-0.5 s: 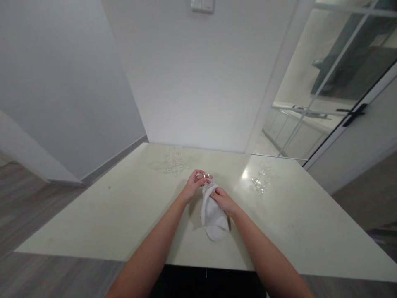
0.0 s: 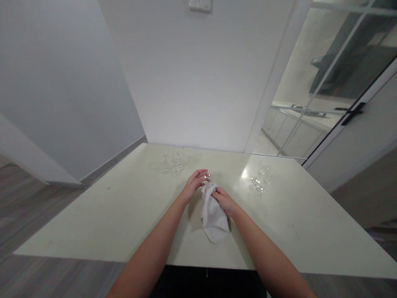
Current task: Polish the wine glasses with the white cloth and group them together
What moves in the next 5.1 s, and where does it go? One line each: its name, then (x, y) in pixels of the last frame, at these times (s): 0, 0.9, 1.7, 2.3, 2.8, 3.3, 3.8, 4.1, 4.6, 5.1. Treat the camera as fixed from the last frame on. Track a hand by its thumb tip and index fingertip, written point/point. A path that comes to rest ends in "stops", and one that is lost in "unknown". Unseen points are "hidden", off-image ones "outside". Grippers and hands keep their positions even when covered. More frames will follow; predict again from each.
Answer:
white cloth: (214, 215) (213, 214) (213, 214) (213, 215) (212, 215) (213, 215) (213, 215) (213, 214) (212, 213) (211, 207)

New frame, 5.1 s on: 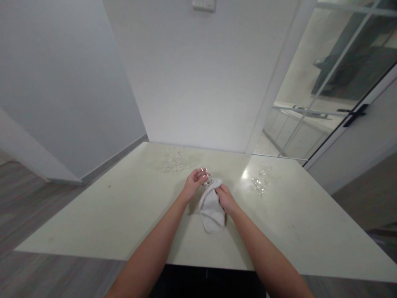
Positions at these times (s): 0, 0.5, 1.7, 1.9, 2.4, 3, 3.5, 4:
white cloth: (212, 207) (209, 204) (205, 200) (205, 202) stops
clear wine glass: (205, 177) (203, 176) (260, 192) (265, 196) (265, 196) (263, 208) (266, 204) (267, 202)
left hand: (207, 177)/(206, 171) (207, 178)/(203, 166) (273, 201)/(266, 181) (277, 207)/(271, 187) (277, 208)/(270, 188) (270, 223)/(267, 213) (274, 224)/(269, 206) (274, 225)/(270, 205)
right hand: (214, 186)/(210, 185) (214, 185)/(212, 186) (209, 190)/(211, 191) (204, 195)/(206, 197) stops

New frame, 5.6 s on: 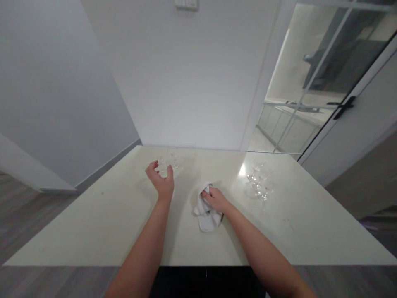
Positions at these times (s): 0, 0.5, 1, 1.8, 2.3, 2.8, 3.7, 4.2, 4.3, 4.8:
white cloth: (207, 211) (208, 210) (208, 210) (214, 190) (217, 190) (215, 191) stops
clear wine glass: (172, 167) (172, 167) (169, 169) (197, 177) (210, 181) (215, 179) (212, 182) stops
left hand: (172, 166)/(159, 160) (175, 168)/(165, 166) (175, 169)/(170, 166) (199, 180)/(198, 174) (207, 188)/(206, 184) (212, 187)/(212, 190) (210, 183)/(207, 182) (208, 184)/(205, 179) (208, 184)/(206, 181) (204, 178)/(204, 181)
right hand: (202, 193)/(205, 198) (202, 192)/(206, 198) (202, 192)/(205, 198) (229, 174)/(213, 173) (233, 176)/(213, 174) unknown

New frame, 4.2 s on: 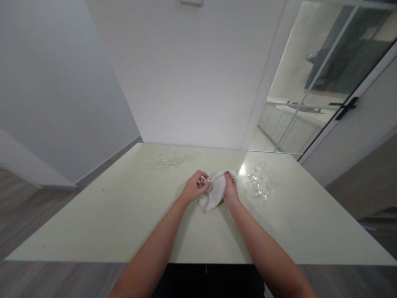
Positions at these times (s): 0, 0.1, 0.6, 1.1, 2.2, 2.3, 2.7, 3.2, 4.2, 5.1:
white cloth: (215, 190) (215, 190) (214, 191) (216, 194) (215, 195) (215, 194) (214, 197) (215, 197) (213, 197) (216, 207)
left hand: (209, 182)/(207, 178) (210, 183)/(208, 180) (205, 177)/(205, 179) (210, 181)/(206, 183) (210, 182)/(206, 180) (210, 182)/(206, 177) (207, 179)/(205, 180) (209, 182)/(204, 182) (203, 178)/(200, 175) (201, 175)/(199, 178)
right hand: (226, 173)/(223, 175) (227, 173)/(223, 176) (226, 174)/(221, 176) (224, 175)/(223, 175) (224, 175)/(222, 175) (227, 174)/(222, 176) (220, 177)/(220, 176) (221, 177)/(220, 176) (215, 182)/(212, 180) (213, 187)/(213, 188)

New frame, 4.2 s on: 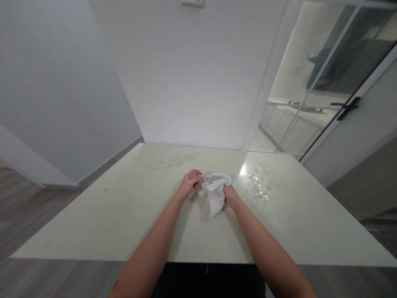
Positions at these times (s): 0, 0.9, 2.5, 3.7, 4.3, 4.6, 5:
white cloth: (213, 197) (217, 207) hidden (212, 205) (213, 205) (210, 203) (217, 190)
clear wine glass: (210, 182) (212, 187) (217, 181) (207, 179) (206, 180) (205, 177) (200, 172)
left hand: (204, 178)/(201, 175) (201, 175)/(200, 178) (215, 183)/(211, 185) (208, 179)/(208, 171) (212, 181)/(208, 173) (207, 176)/(205, 169) (200, 171)/(197, 164)
right hand: (216, 182)/(213, 180) (214, 187)/(213, 188) unknown

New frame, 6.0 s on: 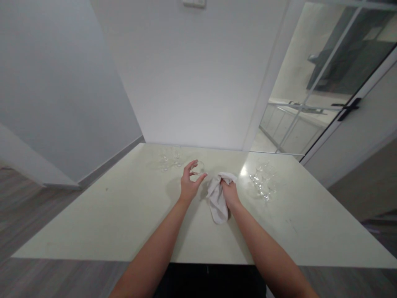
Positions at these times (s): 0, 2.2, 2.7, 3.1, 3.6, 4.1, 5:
white cloth: (218, 198) hidden hidden hidden (218, 192) (219, 191) (223, 190)
clear wine glass: (198, 171) (249, 166) (249, 165) (247, 170) stops
clear wine glass: (164, 161) (164, 161) (164, 161) (164, 161) (164, 161) (163, 164) (211, 178)
left hand: (206, 176)/(195, 162) (253, 168)/(246, 155) (254, 168)/(247, 156) (251, 167)/(243, 155) (165, 163)/(148, 160) (168, 165)/(157, 162) (212, 180)/(215, 182)

